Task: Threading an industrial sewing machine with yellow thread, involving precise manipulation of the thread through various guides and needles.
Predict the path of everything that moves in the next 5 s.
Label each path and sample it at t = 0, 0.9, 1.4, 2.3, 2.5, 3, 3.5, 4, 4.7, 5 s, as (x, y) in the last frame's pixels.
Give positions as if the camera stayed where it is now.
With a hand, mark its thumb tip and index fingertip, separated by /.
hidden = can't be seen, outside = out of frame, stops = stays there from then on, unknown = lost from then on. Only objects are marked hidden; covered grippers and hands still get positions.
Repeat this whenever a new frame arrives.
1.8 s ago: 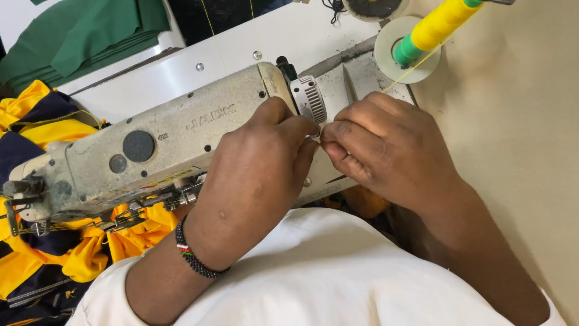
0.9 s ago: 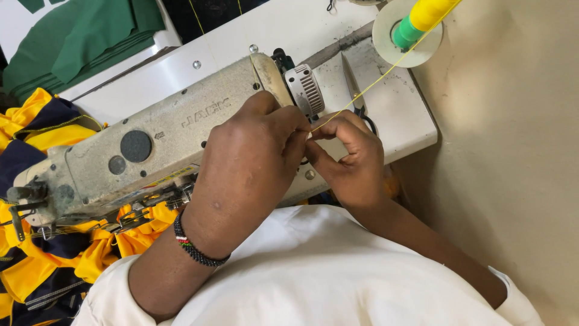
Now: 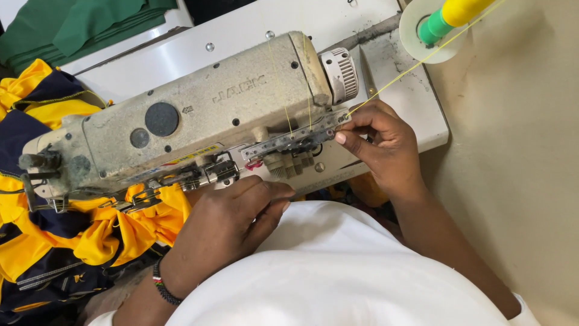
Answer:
left hand: (284, 206)/(291, 193) (282, 199)/(284, 193) (281, 199)/(282, 191) (232, 192)/(237, 177) (234, 186)/(240, 171) (236, 191)/(242, 177) (245, 192)/(248, 178) (236, 196)/(246, 183) stops
right hand: (338, 134)/(343, 131) (340, 126)/(347, 122) (337, 132)/(347, 122) (345, 129)/(352, 120) (337, 128)/(346, 126) (338, 128)/(346, 124) (335, 129)/(343, 127) (336, 131)/(346, 127) (337, 133)/(345, 128) (338, 126)/(350, 125)

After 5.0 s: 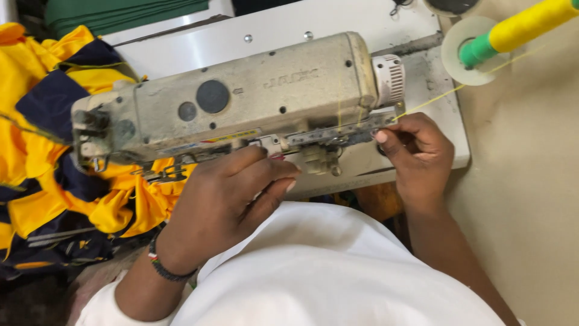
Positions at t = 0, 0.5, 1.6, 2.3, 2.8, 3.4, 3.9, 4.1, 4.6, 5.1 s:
yellow thread: (440, 97) (447, 92) (418, 106) (355, 159) (338, 153) (345, 145) (348, 144) (345, 147) (345, 151) (359, 153)
left hand: (288, 183)/(295, 173) (298, 182)/(301, 174) (249, 225)/(259, 217) (262, 236)/(267, 224) (248, 237)/(247, 206) (250, 235)/(248, 205) stops
right hand: (378, 131)/(388, 132) (377, 134)/(387, 132) (373, 144)/(379, 133) (347, 190)/(351, 182) (339, 165)/(345, 142) (352, 153)/(355, 148) (353, 151)/(358, 148) (356, 162)/(349, 145) (349, 160)/(349, 149) (376, 166)/(370, 166)

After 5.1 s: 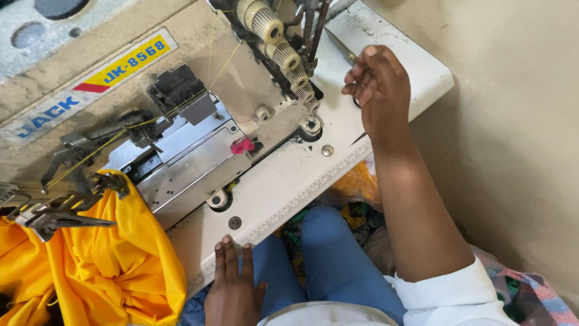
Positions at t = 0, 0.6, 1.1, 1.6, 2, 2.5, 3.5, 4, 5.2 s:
yellow thread: (339, 54) outside outside outside outside outside outside outside (321, 17)
right hand: (370, 53)/(362, 66) outside outside outside outside outside outside outside (315, 28)/(324, 25)

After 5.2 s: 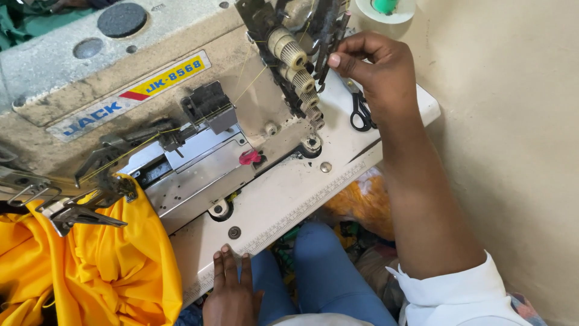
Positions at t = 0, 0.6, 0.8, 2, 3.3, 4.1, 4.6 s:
yellow thread: (333, 50) (345, 35) (337, 64) (327, 71) (345, 35) (329, 54) (329, 53)
right hand: (327, 58)/(335, 56) (347, 45)/(353, 36) (345, 71)/(345, 65) (324, 74)/(330, 75) (349, 38)/(336, 26) (330, 59)/(330, 55) (330, 57)/(333, 58)

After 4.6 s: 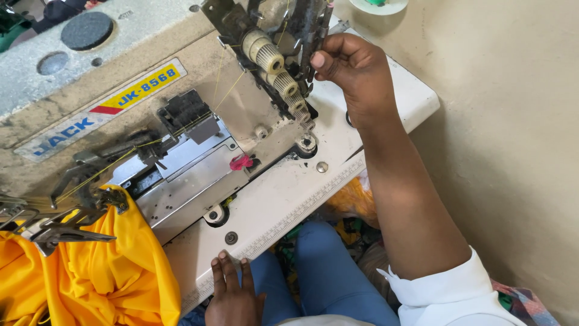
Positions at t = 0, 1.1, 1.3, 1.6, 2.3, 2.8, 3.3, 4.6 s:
yellow thread: (312, 53) (326, 37) (329, 60) (309, 88) (316, 80) (334, 117) (338, 158) (318, 143)
left hand: (266, 299)/(243, 259) (264, 299)/(242, 260) (265, 298)/(244, 259) (266, 297)/(245, 259) (266, 298)/(246, 258) (266, 296)/(245, 259) (264, 293)/(245, 258) (334, 181)/(337, 175)
right hand: (313, 57)/(317, 57) (330, 43)/(321, 19) (335, 66)/(337, 64) (309, 95)/(313, 76) (322, 86)/(326, 78) (338, 129)/(343, 125) (337, 167)/(343, 161) (345, 125)/(346, 120)

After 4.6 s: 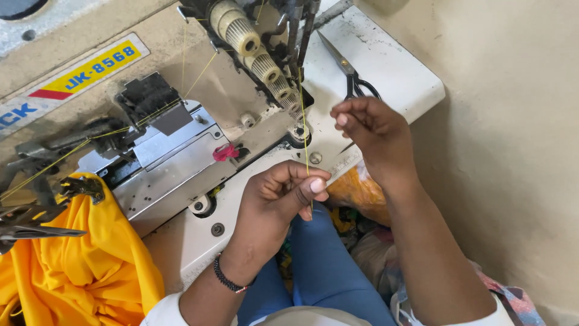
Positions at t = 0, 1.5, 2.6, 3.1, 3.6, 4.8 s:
yellow thread: (305, 136) (302, 136) (303, 142) (300, 143) (309, 144) (321, 142)
left hand: (319, 180)/(324, 174) (317, 186)/(325, 183) (320, 186)/(328, 183) (312, 153)/(324, 151) (327, 157)/(338, 160) (308, 172)/(304, 191)
right hand: (337, 117)/(339, 111) (317, 82)/(317, 88) (317, 116)/(317, 117) (357, 171)/(361, 190) (323, 180)/(313, 178) (405, 139)/(399, 140)

